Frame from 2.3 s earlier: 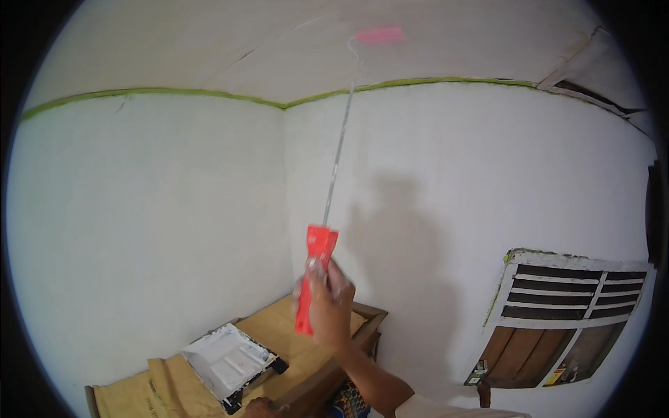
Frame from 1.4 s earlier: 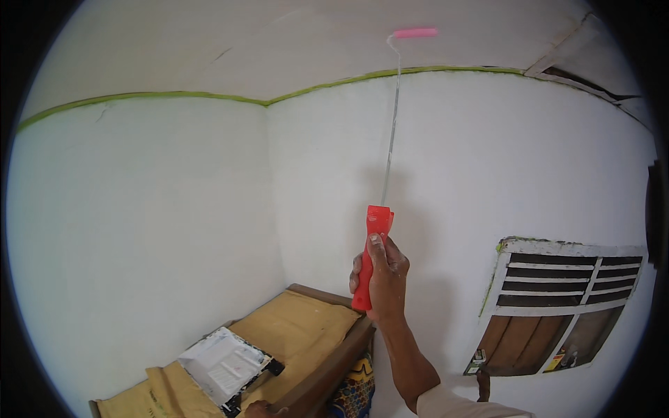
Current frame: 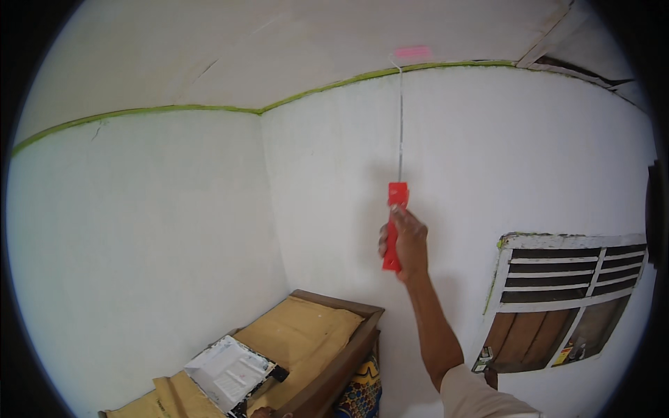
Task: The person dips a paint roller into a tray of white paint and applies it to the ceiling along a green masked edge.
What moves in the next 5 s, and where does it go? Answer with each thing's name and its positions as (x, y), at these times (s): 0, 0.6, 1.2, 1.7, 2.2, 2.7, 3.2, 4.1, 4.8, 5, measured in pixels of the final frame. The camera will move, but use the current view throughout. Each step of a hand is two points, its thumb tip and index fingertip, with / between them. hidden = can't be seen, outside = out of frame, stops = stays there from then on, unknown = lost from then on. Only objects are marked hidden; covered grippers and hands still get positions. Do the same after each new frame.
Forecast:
long paint roller with red handle and pink sleeve: (401, 159) (361, 191) (322, 190) (332, 180) (303, 196) (343, 168) (325, 318) (280, 369) (281, 370) (285, 376)
right hand: (393, 205)/(384, 212) (351, 308)/(344, 306) (307, 260)/(298, 274) (319, 241)/(312, 256) (291, 291)/(286, 295) (327, 226)/(322, 239) (384, 374)/(384, 362) (321, 378)/(312, 365) (327, 381)/(318, 366) (328, 384)/(318, 370)

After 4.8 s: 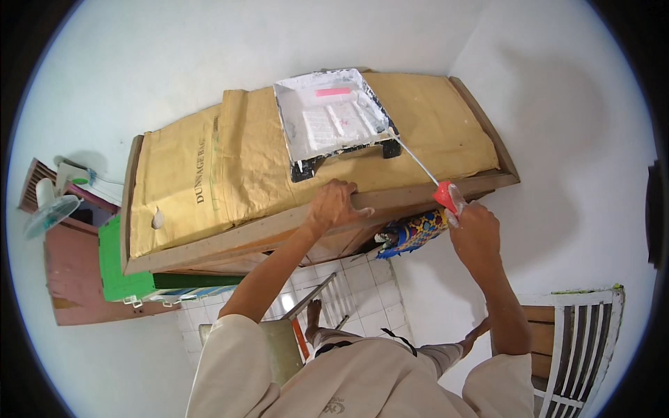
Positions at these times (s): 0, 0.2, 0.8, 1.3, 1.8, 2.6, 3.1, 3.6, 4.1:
long paint roller with red handle and pink sleeve: (412, 155) (409, 165) (410, 172) (416, 191) (535, 100) hidden hidden hidden hidden
right hand: (451, 215)/(456, 189) (447, 220)/(451, 193) (452, 233)/(452, 203) (458, 272)/(465, 242) (502, 203)/(495, 212) unknown

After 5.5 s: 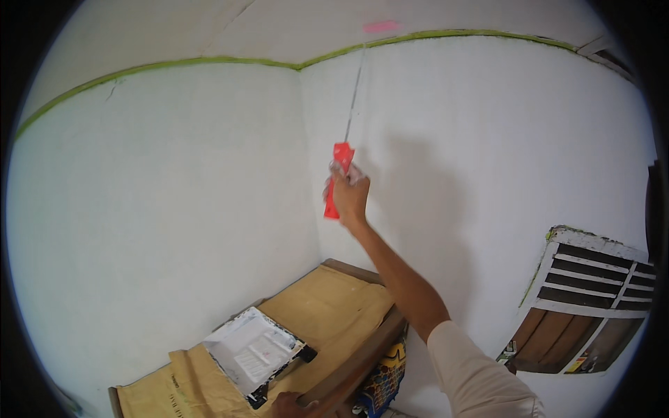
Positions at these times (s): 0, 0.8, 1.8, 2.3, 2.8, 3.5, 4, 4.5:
long paint roller with red handle and pink sleeve: (350, 120) (343, 170) (335, 326) (340, 326) (338, 319) (342, 335) (343, 320) (342, 324)
left hand: (317, 402)/(305, 400) (315, 405)/(297, 397) (319, 405)/(300, 399) (318, 402)/(297, 398) (319, 403)/(295, 396) (322, 400)/(303, 400) (321, 400)/(304, 397) (327, 402)/(314, 388)
right hand: (333, 164)/(330, 170) (327, 240)/(332, 240) (363, 396)/(373, 391) (366, 389)/(375, 374) (348, 368)/(360, 371) (346, 365)/(356, 366) (350, 366)/(358, 365) (346, 371)/(354, 370)

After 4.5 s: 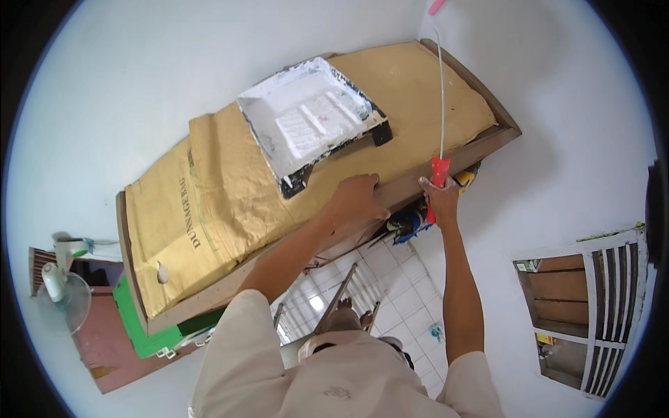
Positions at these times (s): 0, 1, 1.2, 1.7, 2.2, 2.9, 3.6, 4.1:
long paint roller with red handle and pink sleeve: (443, 113) (449, 124) (448, 123) (438, 148) (367, 152) (372, 145) (368, 149) (370, 140)
right hand: (421, 177)/(430, 181) (422, 177)/(430, 178) (425, 175)/(432, 179) (470, 252)/(485, 233) (428, 226)/(443, 196) (439, 211)/(451, 178) (439, 214)/(451, 182) (443, 222)/(462, 191)

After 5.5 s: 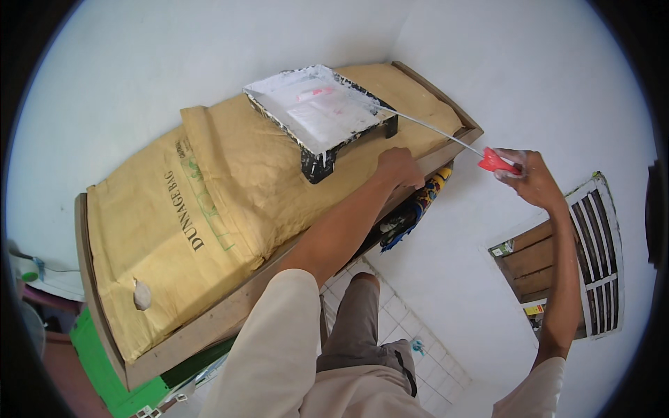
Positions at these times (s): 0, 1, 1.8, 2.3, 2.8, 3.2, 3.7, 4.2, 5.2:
long paint roller with red handle and pink sleeve: (423, 124) (442, 173) (446, 129) (449, 135) (447, 127) (459, 117) (493, 120) (532, 80) hidden
left hand: (417, 187)/(401, 169) (412, 186)/(398, 166) (398, 182)/(384, 169) (412, 179)/(396, 165) (417, 184)/(399, 168) (413, 181)/(395, 161) (409, 173)/(394, 158) (418, 176)/(398, 169) (411, 189)/(394, 182)
right hand: (498, 174)/(498, 152) (497, 242)/(502, 222) (456, 249)/(454, 252) (442, 232)/(441, 238) (438, 225)/(439, 225) (448, 207)/(452, 215) (485, 200)/(483, 208) (527, 161)/(517, 153) outside

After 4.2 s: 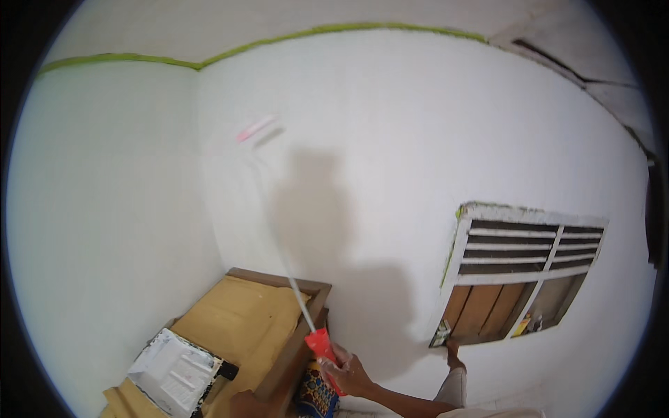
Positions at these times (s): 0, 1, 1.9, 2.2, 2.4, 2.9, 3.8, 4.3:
long paint roller with red handle and pink sleeve: (284, 263) (236, 114) (202, 119) (191, 131) (163, 144) (134, 165) (171, 160) (216, 126)
left hand: (269, 398)/(253, 399) (276, 405)/(264, 402) stops
right hand: (317, 362)/(313, 350) (230, 151)/(232, 160) (198, 158)/(202, 168) (192, 180)/(194, 191) (162, 204)/(167, 214) (136, 237)/(144, 251) (172, 244)/(179, 251) (208, 193)/(216, 183)

